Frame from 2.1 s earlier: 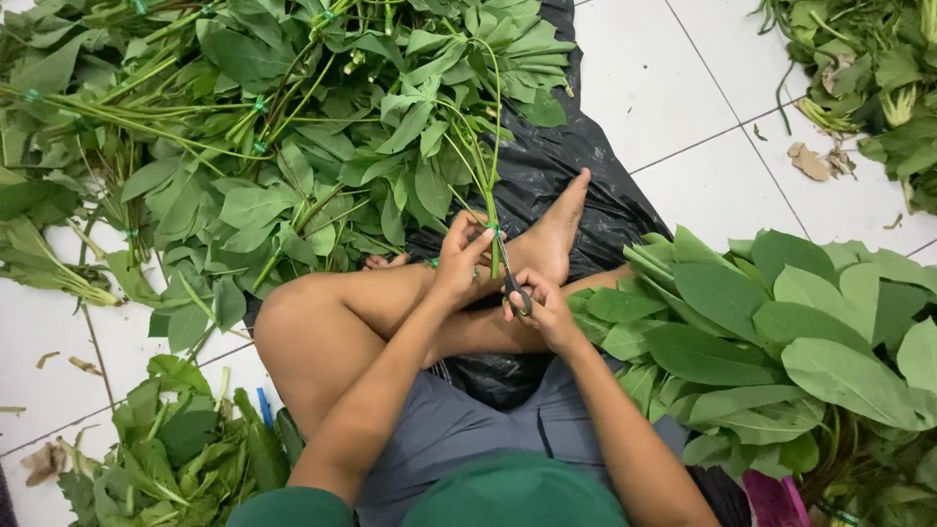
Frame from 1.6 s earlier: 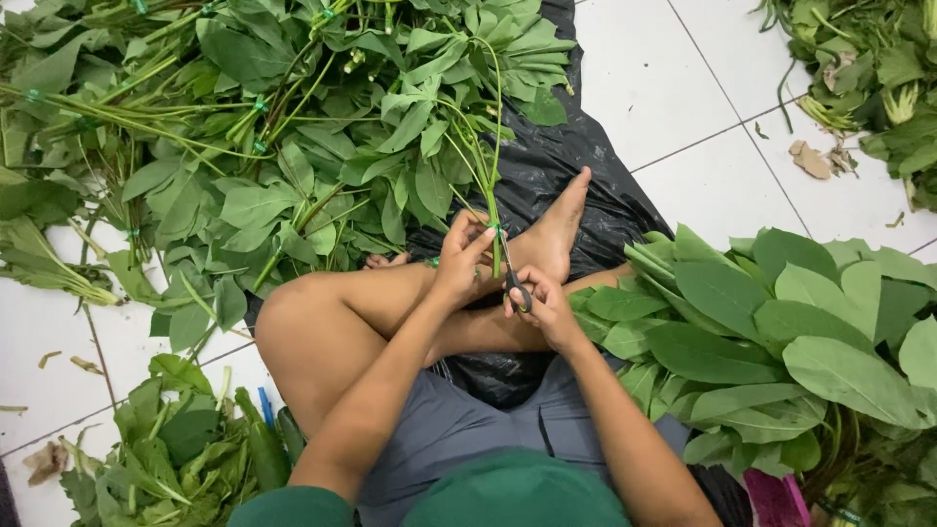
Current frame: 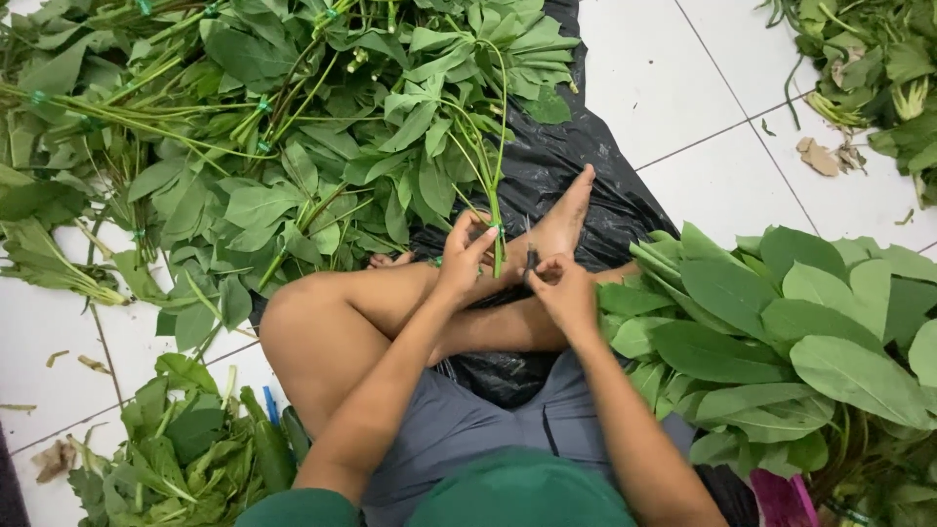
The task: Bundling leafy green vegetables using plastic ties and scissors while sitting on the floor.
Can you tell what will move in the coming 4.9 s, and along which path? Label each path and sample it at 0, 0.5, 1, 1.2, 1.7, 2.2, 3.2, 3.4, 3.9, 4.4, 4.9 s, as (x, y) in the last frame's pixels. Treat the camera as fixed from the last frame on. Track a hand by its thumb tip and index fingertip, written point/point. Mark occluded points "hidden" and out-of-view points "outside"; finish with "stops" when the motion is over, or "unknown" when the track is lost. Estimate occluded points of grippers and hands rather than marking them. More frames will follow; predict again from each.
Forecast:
small dark-handled scissors: (530, 261) (549, 247) hidden hidden hidden hidden hidden hidden hidden hidden (560, 237)
small leafy bunch with curved stem: (473, 132) (473, 128) (472, 128) (472, 127) (471, 127) (475, 130) (485, 146) (486, 144) (488, 139) (438, 151) (427, 152)
left hand: (492, 229)/(489, 225) (494, 228)/(496, 221) (504, 234)/(501, 226) (504, 232)/(500, 227) (505, 234)/(502, 231) (505, 234)/(503, 229) (500, 236)/(505, 232) (497, 235)/(502, 229) (493, 235)/(513, 211) (489, 218)/(495, 222) (485, 211)/(493, 217)
right hand: (533, 276)/(541, 272) (550, 281)/(569, 259) (517, 241)/(520, 227) (516, 238)/(514, 226) (514, 228)/(516, 227) (520, 229)/(520, 231) (519, 234)/(513, 230) (510, 230)/(509, 227) (522, 223)/(515, 232) (518, 228)/(509, 232) (530, 221)/(527, 229)

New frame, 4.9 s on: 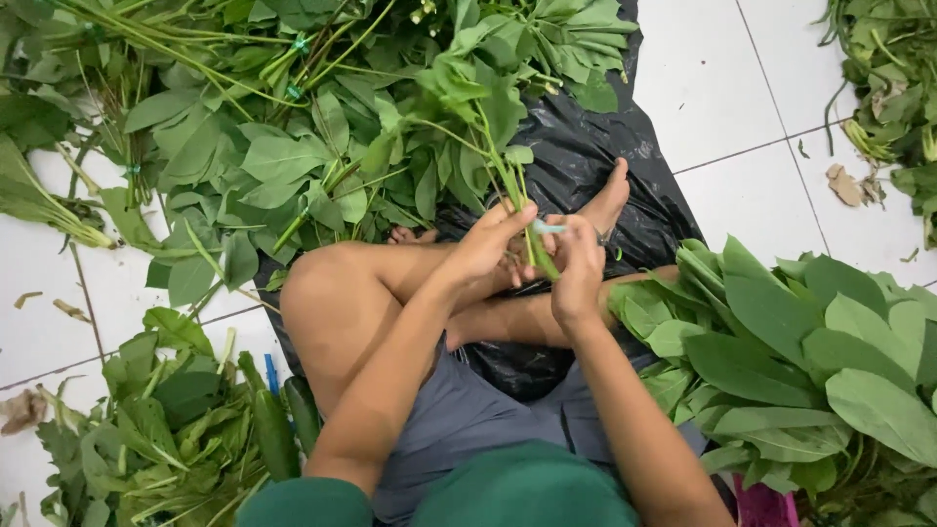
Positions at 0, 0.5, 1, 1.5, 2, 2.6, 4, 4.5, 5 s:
small leafy bunch with curved stem: (476, 135) (466, 107) (485, 109) (502, 120) (612, 232) (907, 354) outside outside outside
green plastic tie: (546, 227) (493, 250) hidden hidden hidden hidden hidden hidden hidden
left hand: (528, 206)/(532, 213) (482, 194)/(485, 207) (495, 208)/(498, 220) (552, 228)/(557, 219) (646, 325)/(666, 279) outside outside (930, 522)/outside (910, 497)/(908, 502)
right hand: (575, 224)/(571, 232) (509, 251)/(516, 250) (506, 253)/(521, 237) (544, 238)/(529, 241) (659, 353)/(635, 336) (808, 431)/(810, 408) outside/(919, 516) outside outside

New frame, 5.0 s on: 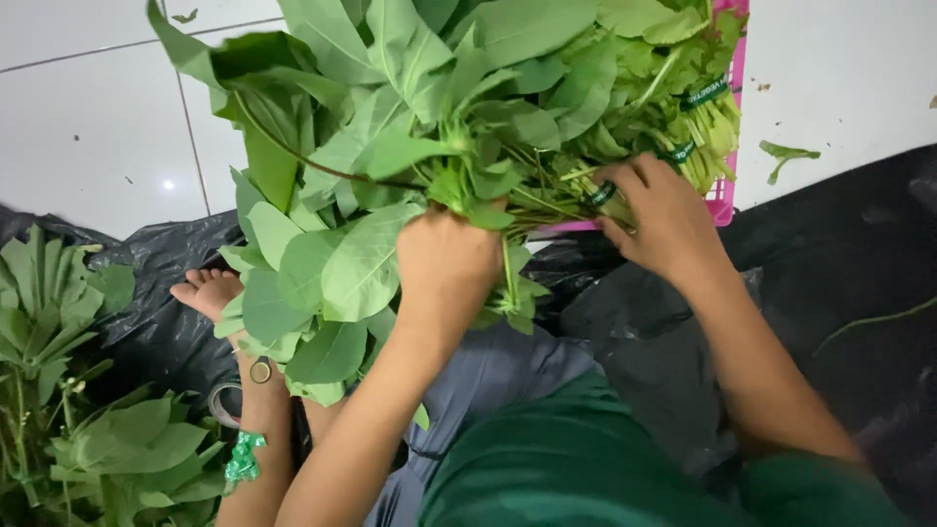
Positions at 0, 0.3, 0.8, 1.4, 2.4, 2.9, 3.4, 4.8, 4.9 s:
small leafy bunch with curved stem: (410, 139) (422, 140) (424, 135) (353, 181) hidden hidden hidden hidden hidden
large long-stemmed leafy bundle: hidden hidden hidden hidden hidden hidden hidden (30, 479) outside
left hand: (479, 212)/(493, 208) (505, 206)/(526, 191) (549, 196)/(550, 198) (449, 275)/(456, 248) outside outside outside (115, 465)/(126, 464) (50, 507)/(68, 500)
right hand: (606, 219)/(601, 175) (635, 199)/(647, 177) (641, 188)/(644, 179) (531, 211)/(530, 219) outside outside outside (232, 466)/(259, 479) (234, 471)/(260, 481)

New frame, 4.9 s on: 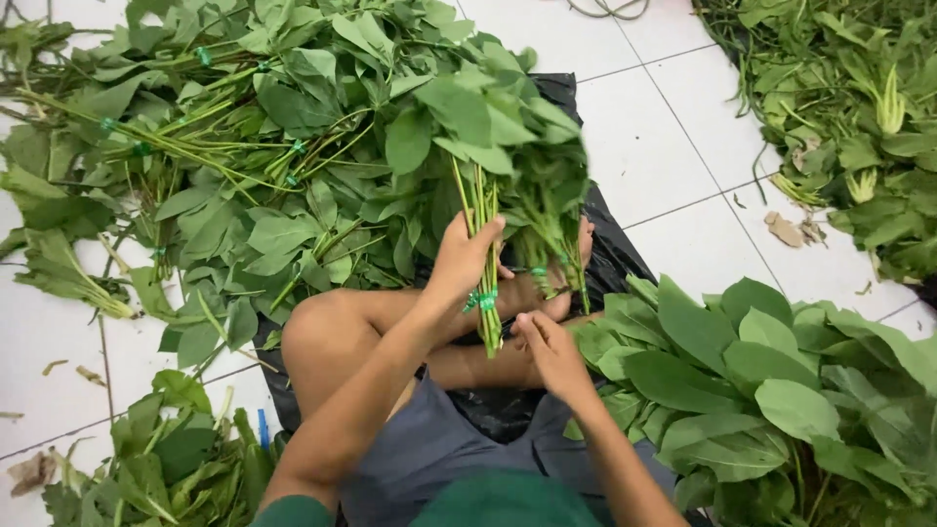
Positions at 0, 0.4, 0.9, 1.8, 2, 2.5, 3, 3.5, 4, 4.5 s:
large long-stemmed leafy bundle: (468, 176) (455, 177) (425, 155) (375, 130) (365, 128) (349, 141) (371, 143) (379, 141) (368, 150) (306, 184)
slim tied leafy bundle: (561, 198) (561, 198) (561, 198) (530, 172) (524, 162) (440, 47) (533, 145) (560, 160) (565, 44) (365, 84)
tied leafy bundle with thick stalk: (530, 205) (530, 205) (530, 205) (530, 205) (530, 205) (530, 205) (511, 160) (531, 165) (498, 63) (342, 105)
left hand: (499, 222)/(494, 226) (507, 266)/(503, 242) (517, 276)/(506, 249) (425, 215)/(429, 232) (414, 211)/(432, 229) (410, 208)/(439, 225) (401, 210)/(434, 222) (431, 215)/(434, 225) (434, 217)/(441, 230) (330, 210)/(345, 219)
right hand: (526, 317)/(514, 336) (548, 339)/(506, 321) (467, 297)/(466, 279) (572, 245)/(572, 253) (583, 219)/(575, 231) (480, 125)/(474, 117) (499, 229)/(514, 214) (552, 234)/(584, 227) (539, 177)/(569, 134) (398, 177)/(434, 162)

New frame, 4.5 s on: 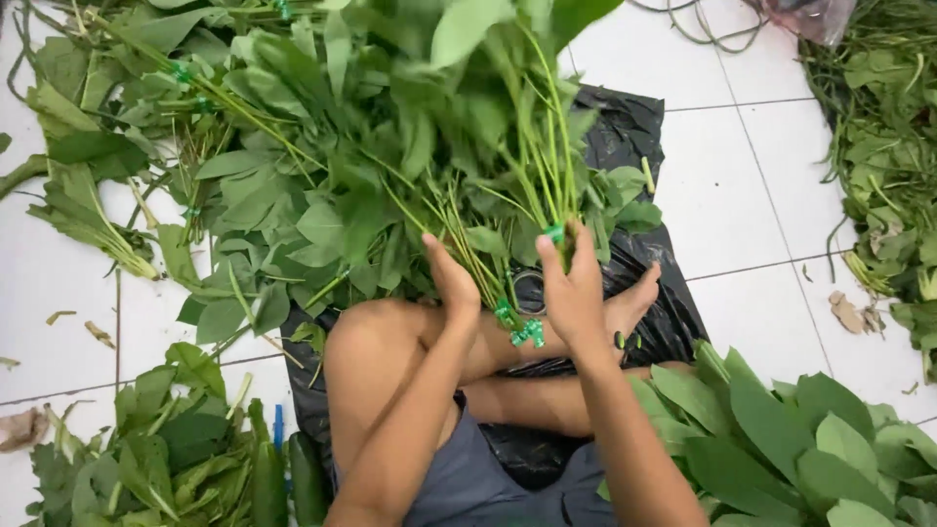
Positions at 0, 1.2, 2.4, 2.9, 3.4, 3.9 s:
large long-stemmed leafy bundle: (425, 205) (408, 171) stops
slim tied leafy bundle: (545, 124) (667, 200) (646, 193) (658, 205) (692, 239) (760, 231)
tied leafy bundle with thick stalk: (498, 132) (564, 181) (529, 148) (486, 161) (500, 173) (493, 200)
left hand: (429, 228)/(428, 232) (494, 224)/(490, 221) (554, 243)/(548, 217) (533, 239)/(524, 225) (519, 239)/(515, 260) (597, 311)/(604, 290)
right hand: (542, 232)/(572, 216) (649, 299)/(640, 287) (597, 306)/(600, 294) (610, 319)/(618, 307) (644, 325)/(652, 324) (606, 319)/(623, 304)

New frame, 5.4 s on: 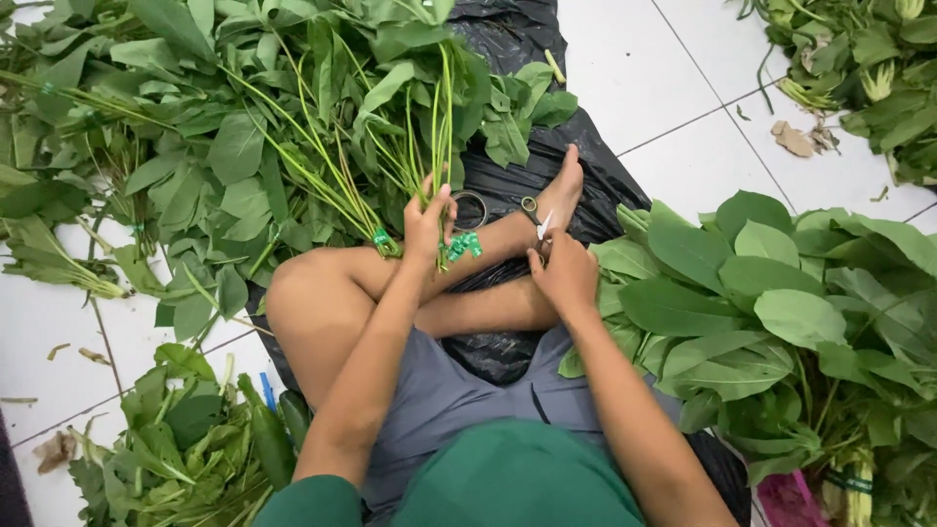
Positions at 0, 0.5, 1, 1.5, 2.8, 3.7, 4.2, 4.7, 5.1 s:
small dark-handled scissors: (539, 224) (532, 245) (495, 226) (484, 224) (509, 250) (457, 276) (459, 269) stops
slim tied leafy bundle: (436, 124) (447, 122) (456, 133) (456, 133) (469, 119) (413, 84) (416, 106) stops
left hand: (444, 188)/(439, 168) (467, 191)/(455, 165) (464, 185)/(448, 162) (453, 182)/(469, 177) (498, 195)/(486, 168) (405, 146)/(428, 135) (400, 147)/(432, 139) stops
right hand: (533, 257)/(547, 242) (532, 247)/(534, 239) (498, 234)/(505, 237) (490, 230)/(496, 240) (496, 253)/(501, 230) (455, 286)/(444, 275) (461, 277)/(450, 274) (461, 274)/(451, 277) (454, 273)/(450, 277)

